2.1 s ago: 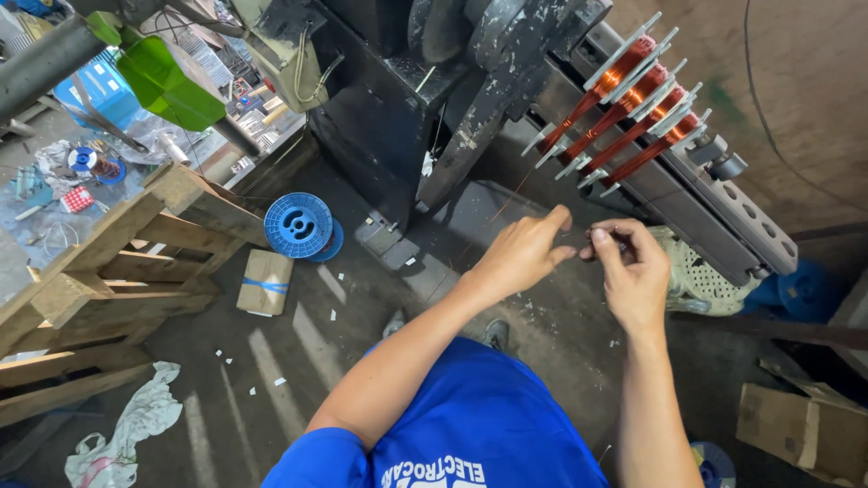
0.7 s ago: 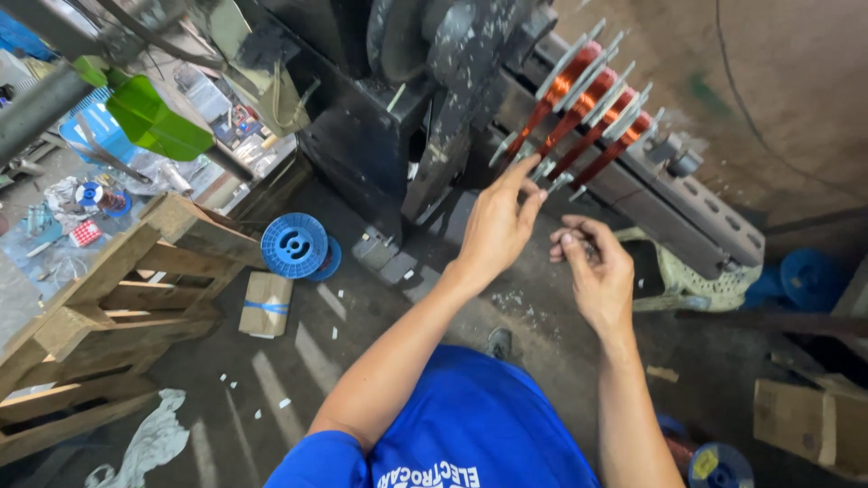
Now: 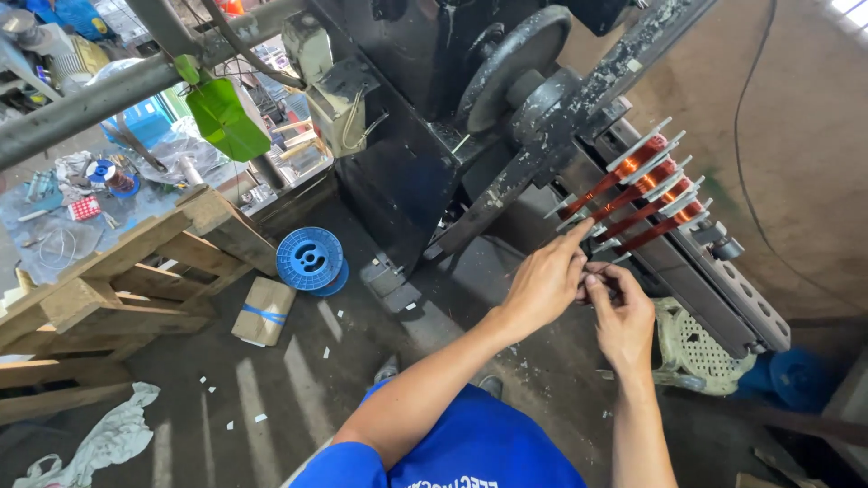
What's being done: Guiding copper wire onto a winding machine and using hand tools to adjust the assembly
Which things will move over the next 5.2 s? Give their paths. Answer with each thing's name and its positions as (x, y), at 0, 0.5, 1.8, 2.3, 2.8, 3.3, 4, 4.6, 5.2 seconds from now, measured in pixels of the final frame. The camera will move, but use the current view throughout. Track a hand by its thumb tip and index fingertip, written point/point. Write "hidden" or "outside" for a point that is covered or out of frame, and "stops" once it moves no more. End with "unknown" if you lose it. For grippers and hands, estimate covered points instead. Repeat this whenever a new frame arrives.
long copper wire strand: (531, 253) (531, 253) (531, 253) (531, 253) hidden hidden (475, 304) (350, 366) (282, 373)
left hand: (582, 263)/(595, 219) (584, 266)/(599, 221) (586, 281)/(604, 235) (579, 274)/(599, 233) (569, 250)/(584, 237) (536, 259)/(542, 245) (378, 423)/(380, 421) (237, 462)/(234, 462) (104, 450)/(107, 451)
right hand: (585, 275)/(588, 267) (598, 274)/(595, 265) (602, 291)/(595, 278) (587, 281)/(585, 270) (580, 261)/(581, 247) (546, 261)/(544, 250) (374, 443)/(371, 435) (258, 471)/(254, 464) (159, 454)/(163, 441)

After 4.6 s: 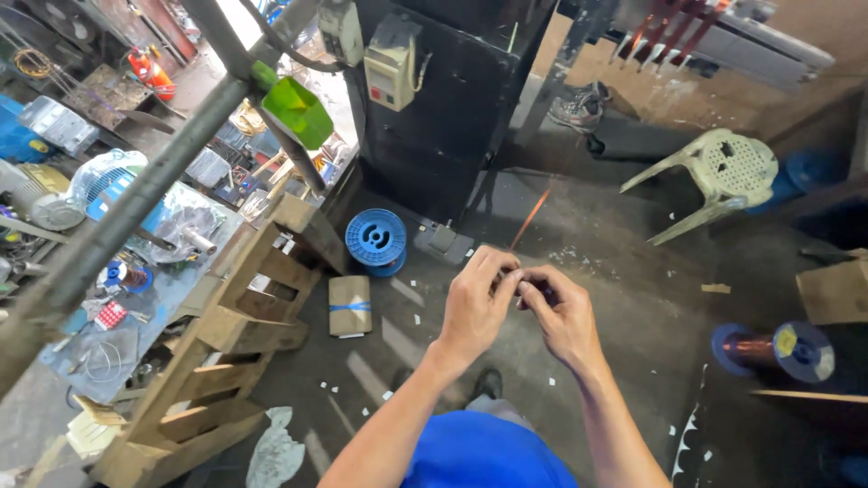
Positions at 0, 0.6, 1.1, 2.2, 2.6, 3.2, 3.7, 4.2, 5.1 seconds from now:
long copper wire strand: (537, 207) (493, 228) (483, 235) (623, 79) stops
short copper tie wire: hidden hidden hidden (630, 154) (630, 120) (630, 77) hidden hidden hidden
left hand: (518, 270)/(517, 269) (437, 285)/(438, 286) (402, 293)/(405, 297) (621, 158)/(621, 162) (624, 110)/(625, 115) (627, 64)/(618, 82) (662, 53)/(664, 42) (689, 49)/(683, 29) (699, 60)/(684, 27)
right hand: (523, 285)/(517, 283) (452, 299)/(448, 292) (422, 314)/(422, 311) (637, 152)/(636, 152) (638, 111)/(637, 112) (637, 95)/(634, 97) (691, 56)/(696, 58) (714, 39)/(718, 39) (701, 34)/(702, 36)

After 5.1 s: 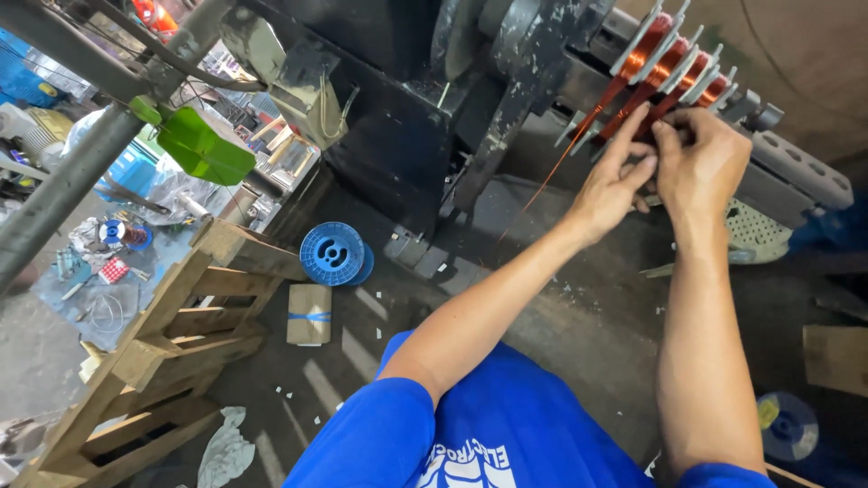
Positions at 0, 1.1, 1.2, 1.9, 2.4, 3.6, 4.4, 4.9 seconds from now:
left hand: (654, 160)/(645, 107) (650, 160)/(649, 108) (649, 159)/(649, 110) (638, 127)/(647, 118) (650, 128)/(651, 120) (650, 134)/(642, 121) (653, 134)/(648, 126) (653, 133)/(656, 110)
right hand: (664, 123)/(665, 125) (663, 123)/(666, 128) (663, 124)/(663, 129) (670, 129)/(665, 127) (670, 130)/(668, 138) (664, 135)/(678, 154) (659, 103)/(664, 103) (680, 132)/(684, 115)

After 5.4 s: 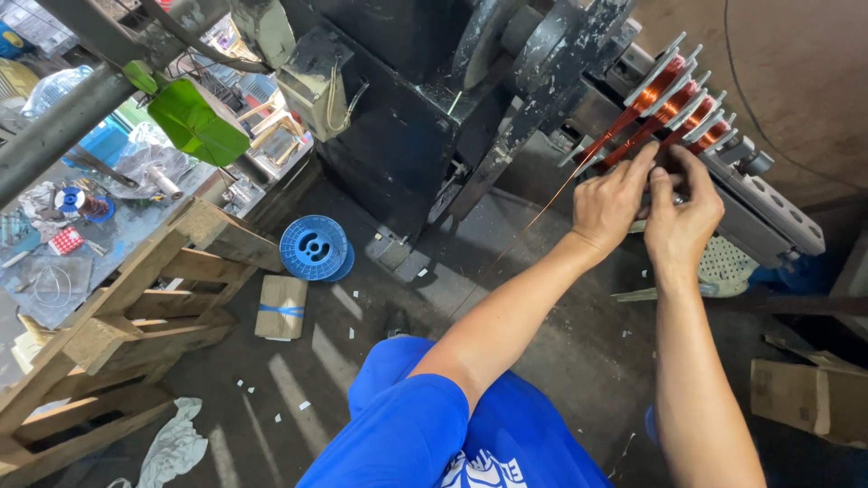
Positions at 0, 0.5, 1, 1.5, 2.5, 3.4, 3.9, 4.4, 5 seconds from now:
left hand: (655, 168)/(653, 142) (651, 170)/(646, 142) (646, 168)/(648, 146) (643, 167)/(633, 159) (634, 167)/(632, 158) (637, 175)/(625, 162) (630, 170)/(624, 159) (634, 189)/(638, 174) (664, 161)/(664, 151)
right hand: (659, 169)/(670, 148) (659, 170)/(675, 148) (661, 166)/(658, 156) (658, 165)/(653, 157) (655, 163)/(651, 160) (680, 154)/(640, 139) (669, 159)/(662, 162) (659, 236)/(672, 222) (581, 329)/(586, 316)

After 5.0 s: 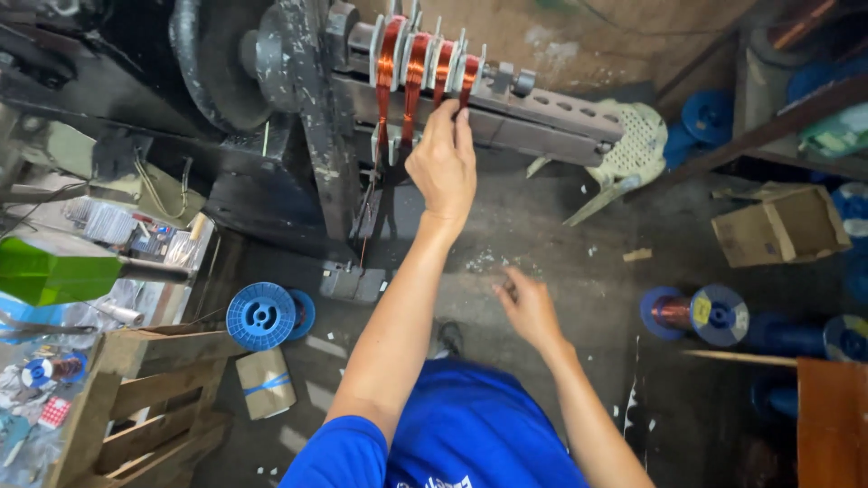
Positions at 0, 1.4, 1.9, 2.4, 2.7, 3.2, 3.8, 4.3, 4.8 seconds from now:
right hand: (498, 289)/(498, 274) outside outside outside outside outside (676, 277)/(675, 260) (495, 143)/(489, 134) (472, 108)/(469, 99)

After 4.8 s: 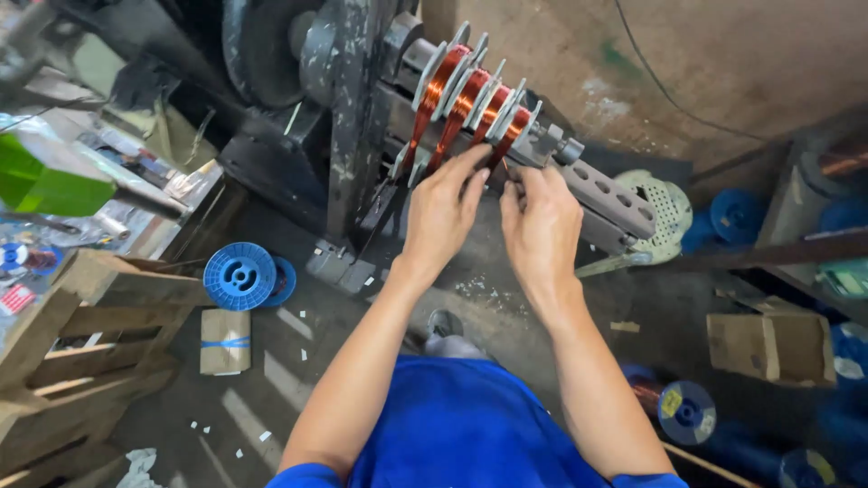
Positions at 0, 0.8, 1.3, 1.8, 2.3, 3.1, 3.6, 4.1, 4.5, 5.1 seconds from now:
short copper tie wire: hidden hidden (516, 158) (509, 154) (506, 172) (503, 161) (507, 161) (510, 160) (509, 158) (512, 149)
left hand: (486, 172)/(492, 145) (490, 201)/(494, 156) (494, 204)/(485, 153) (497, 192)/(490, 156) (495, 186)/(491, 172) (485, 176)/(494, 165) (491, 173)/(495, 159) (504, 162)/(502, 154) stops
right hand: (510, 185)/(510, 175) (517, 170)/(530, 165) (527, 166)/(552, 160) (522, 159)/(549, 162) (509, 183)/(513, 173) (519, 175)/(519, 172) (523, 175)/(526, 172) (521, 175)/(518, 170) (519, 173)/(524, 169) (503, 150)/(515, 150)

